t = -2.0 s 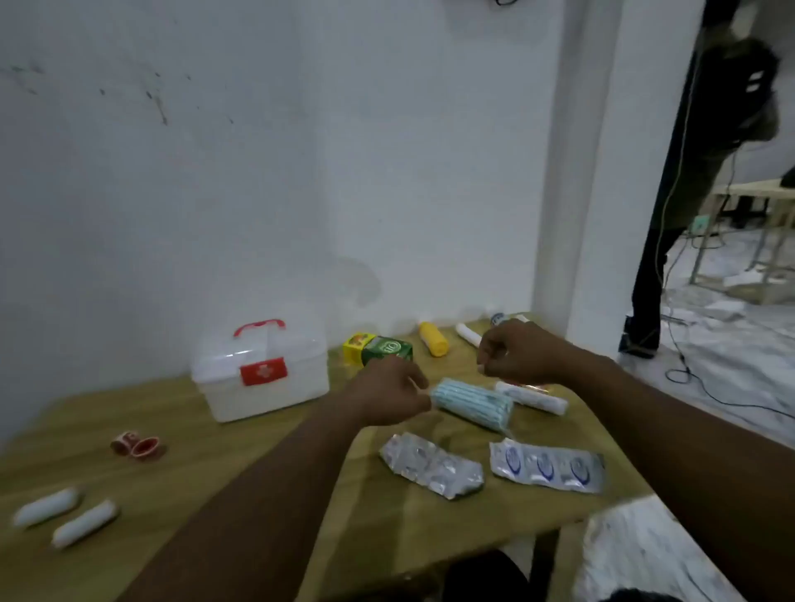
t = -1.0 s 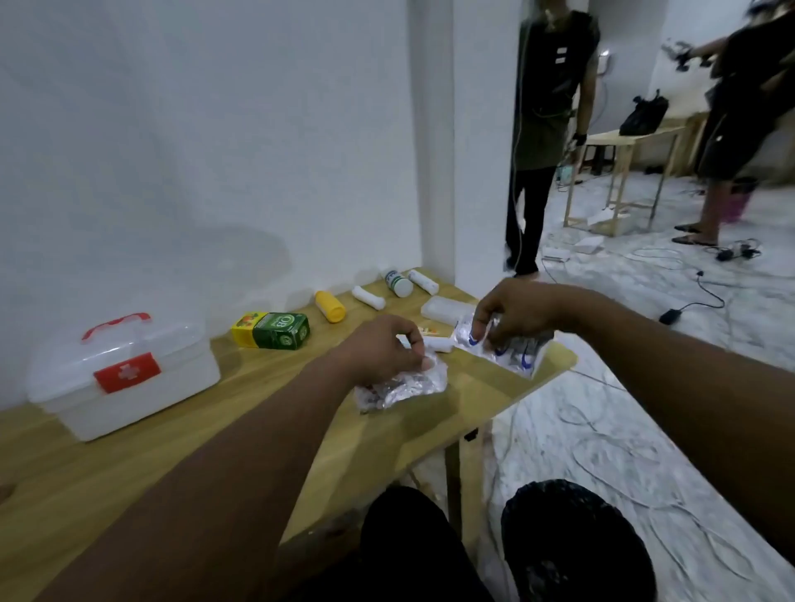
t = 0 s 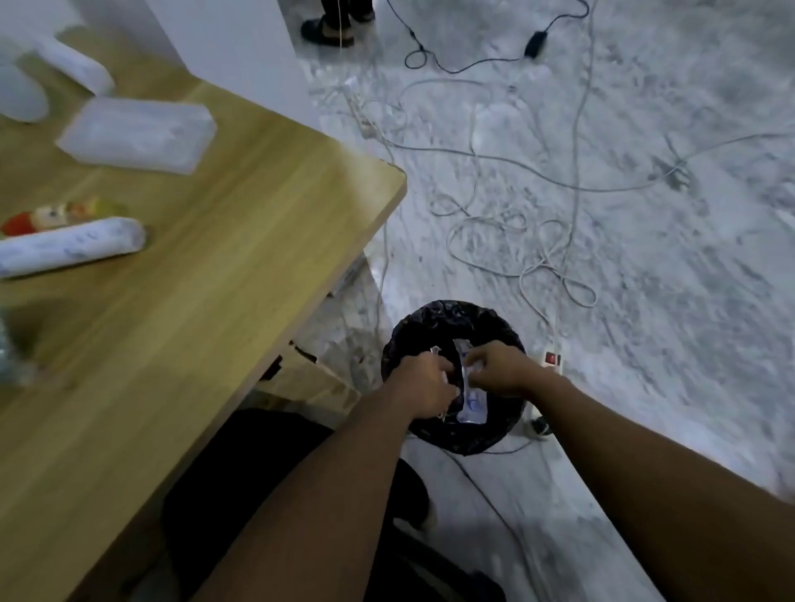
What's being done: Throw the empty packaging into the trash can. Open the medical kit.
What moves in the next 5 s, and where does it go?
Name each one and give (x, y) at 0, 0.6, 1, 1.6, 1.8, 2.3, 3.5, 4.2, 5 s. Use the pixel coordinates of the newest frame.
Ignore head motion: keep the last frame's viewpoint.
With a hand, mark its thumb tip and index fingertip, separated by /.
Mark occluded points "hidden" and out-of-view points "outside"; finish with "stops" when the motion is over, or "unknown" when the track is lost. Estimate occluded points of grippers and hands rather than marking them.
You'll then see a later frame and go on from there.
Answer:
silver foil pack with blue ovals: (471, 385) (445, 402) (445, 402) hidden hidden hidden hidden hidden hidden
left hand: (457, 386)/(449, 368) (466, 350)/(451, 321) (339, 248)/(315, 200) unknown
right hand: (470, 379)/(466, 370) (470, 321)/(460, 313) (389, 174)/(365, 162) unknown

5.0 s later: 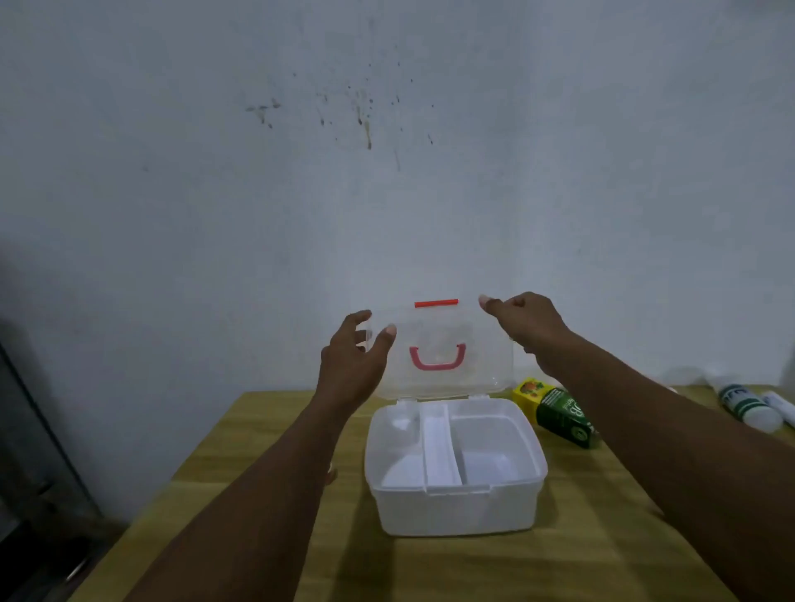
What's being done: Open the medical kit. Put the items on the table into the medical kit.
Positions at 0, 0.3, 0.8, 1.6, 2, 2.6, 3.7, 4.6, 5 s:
white medical kit with red handle: (453, 459) (459, 480) stops
left hand: (391, 324)/(372, 310) (401, 357)/(385, 345) (412, 379)/(393, 378) (655, 407)/(638, 393) (730, 464)/(710, 447) (733, 468)/(713, 450) (784, 478)/(762, 462) (578, 379)/(567, 371) (520, 385)/(511, 377)
right hand: (483, 295)/(501, 321) (477, 338)/(490, 351) (472, 371)/(487, 382) (693, 419)/(699, 422) (783, 480)/(784, 477) (775, 478)/(776, 471) outside (603, 407)/(601, 393) (568, 422)/(574, 404)

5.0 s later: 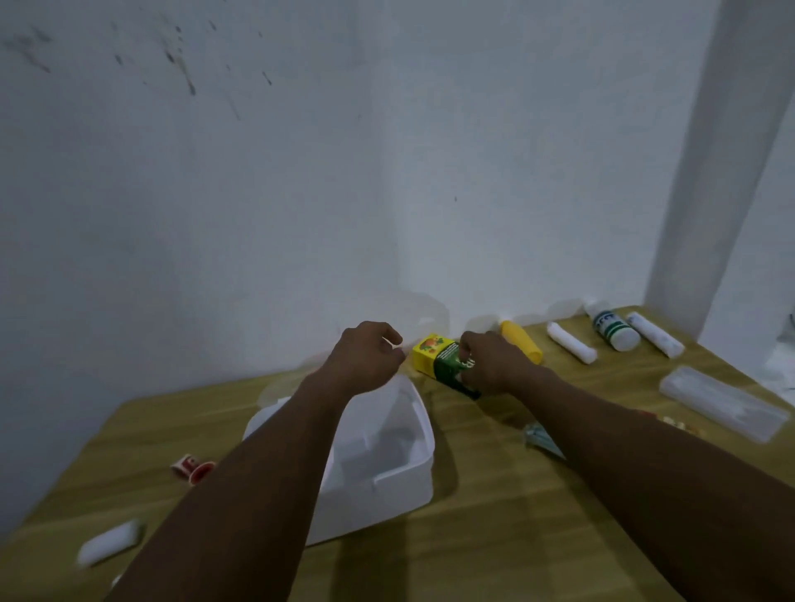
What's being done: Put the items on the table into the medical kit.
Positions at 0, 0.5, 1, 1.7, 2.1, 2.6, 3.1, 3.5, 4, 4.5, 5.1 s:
green and yellow carton: (445, 364) (408, 381) (368, 437) (358, 456) (355, 450) stops
clear plastic case: (723, 402) (723, 402) (723, 402) (723, 402) (723, 402) (723, 402) (723, 402) (710, 397) (642, 344) (433, 357) (360, 420)
left hand: (405, 347)/(399, 340) (333, 361)/(344, 349) (301, 385)/(310, 371) (298, 391)/(310, 378) (302, 395)/(310, 380) (331, 376)/(338, 362) (600, 357)/(603, 354) (676, 388)/(678, 384) (601, 346)/(607, 344) (359, 352)/(370, 345) (295, 380)/(306, 371)
right hand: (460, 374)/(466, 355) (435, 362)/(421, 334) (395, 401)/(371, 380) (359, 391)/(367, 399) (358, 373)/(373, 395) (377, 355)/(384, 382) (658, 343)/(651, 353) (723, 421)/(728, 395) (669, 373)/(669, 345) (450, 377)/(443, 345) (366, 439)/(353, 411)

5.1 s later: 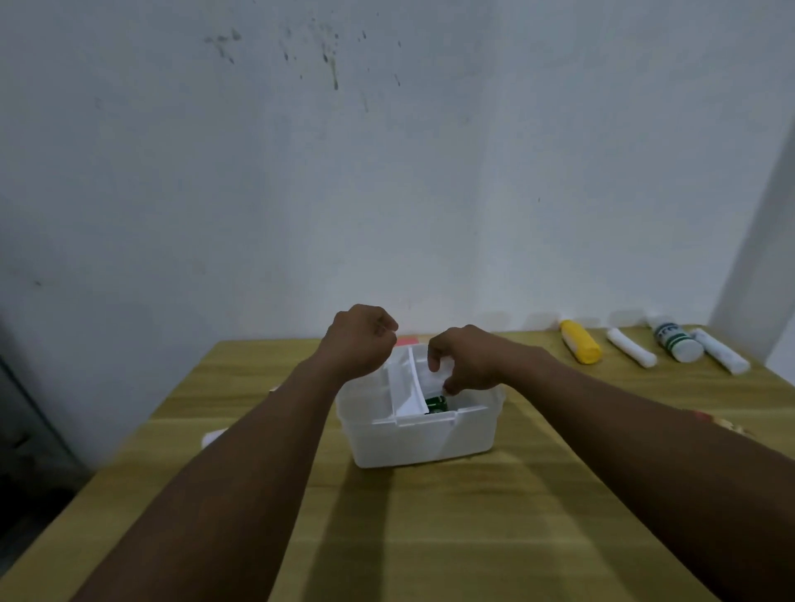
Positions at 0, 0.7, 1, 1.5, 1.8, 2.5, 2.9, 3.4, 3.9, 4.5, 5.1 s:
pack of blue face masks: (649, 433) (649, 433) (649, 433) (649, 433) (643, 434) (467, 378) (443, 394) (455, 401) hidden hidden hidden
left hand: (389, 330)/(396, 326) (383, 336)/(392, 334) (398, 336)/(408, 334) (522, 334)/(534, 337) (592, 376)/(593, 376) (394, 331)/(405, 325) (388, 339)/(398, 336) (387, 341)/(396, 340) (391, 344)/(402, 343) (404, 349)/(414, 348) (514, 327)/(523, 327)
right hand: (442, 389)/(432, 366) (432, 345)/(441, 356) (423, 337)/(425, 348) (592, 355)/(597, 361) (634, 446)/(634, 408) (490, 375)/(460, 352) (453, 402)/(433, 388) (436, 366)/(443, 365) (434, 366)/(441, 369) (442, 357)/(445, 365) (599, 323)/(602, 331)

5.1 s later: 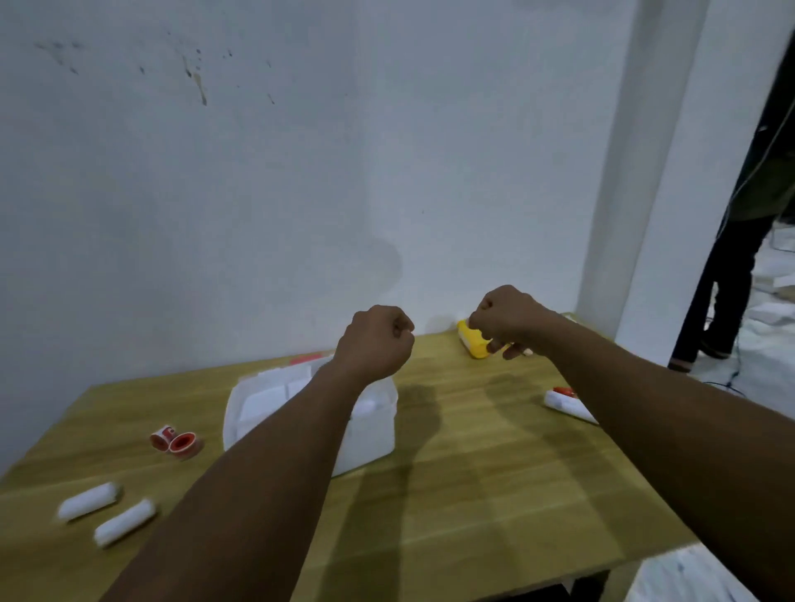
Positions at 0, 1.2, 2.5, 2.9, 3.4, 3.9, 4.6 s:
yellow bottle with white cap: (472, 338) (472, 348) (318, 331) (329, 357) (361, 380) (368, 387) (368, 387)
white bottle with green label: hidden (549, 340) (362, 362) (359, 380) hidden hidden (356, 355)
left hand: (402, 333)/(413, 331) (484, 328)/(468, 313) (333, 317)/(311, 294) (338, 335)/(326, 320) (375, 362)/(360, 344) (400, 369)/(376, 333) (540, 395)/(528, 385)
right hand: (475, 321)/(480, 327) (533, 327)/(543, 315) (357, 374)/(357, 336) (355, 383)/(356, 352) (392, 347)/(383, 332) (415, 351)/(408, 343) (576, 377)/(575, 376)

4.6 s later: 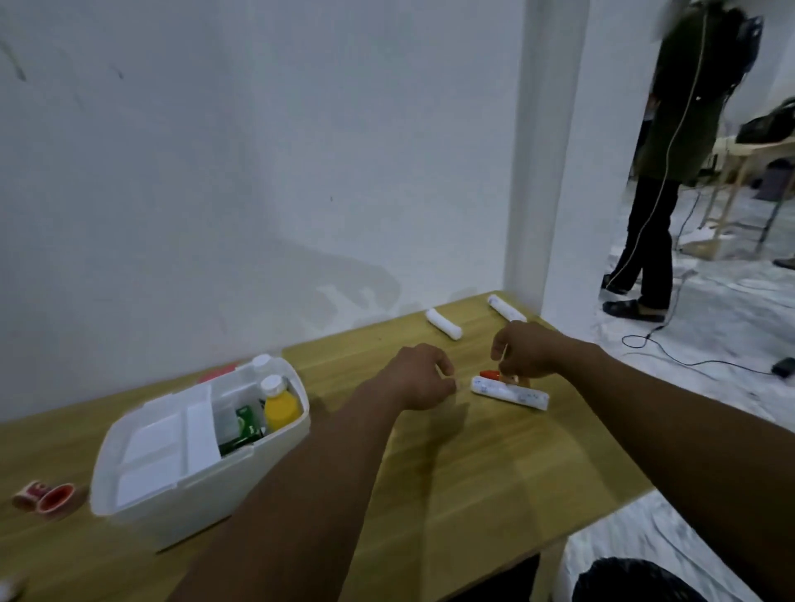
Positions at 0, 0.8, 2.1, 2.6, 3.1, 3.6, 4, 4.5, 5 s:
small bottle with red cap: (503, 376) (359, 309) (259, 431) (257, 430) (257, 430) hidden hidden hidden hidden
long printed white bandage roll: (509, 392) (509, 392) hidden hidden (507, 395) (441, 333) (468, 299) (467, 320) (421, 368)
thin white bandage roll: (443, 324) (443, 324) (443, 324) (443, 324) (443, 324) (431, 313) (428, 323) (426, 336) (423, 350)
printed white bandage roll: (506, 309) (506, 309) (506, 309) (506, 309) (506, 309) (506, 309) (488, 318) (463, 330) (435, 343)
left hand: (462, 384)/(452, 375) (300, 308)/(307, 307) (203, 364)/(214, 365) (238, 346)/(252, 343) (409, 355)/(414, 358) (399, 334)/(403, 338) (409, 325)/(414, 329) (416, 331)/(418, 335) (393, 345)/(396, 346)
right hand: (498, 360)/(498, 358) (348, 305)/(356, 295) (245, 418)/(240, 414) (273, 357)/(277, 351) (484, 407)/(503, 392) (421, 323)/(440, 323) (460, 294)/(473, 294) (467, 326)/(474, 317) (432, 374)/(418, 343)

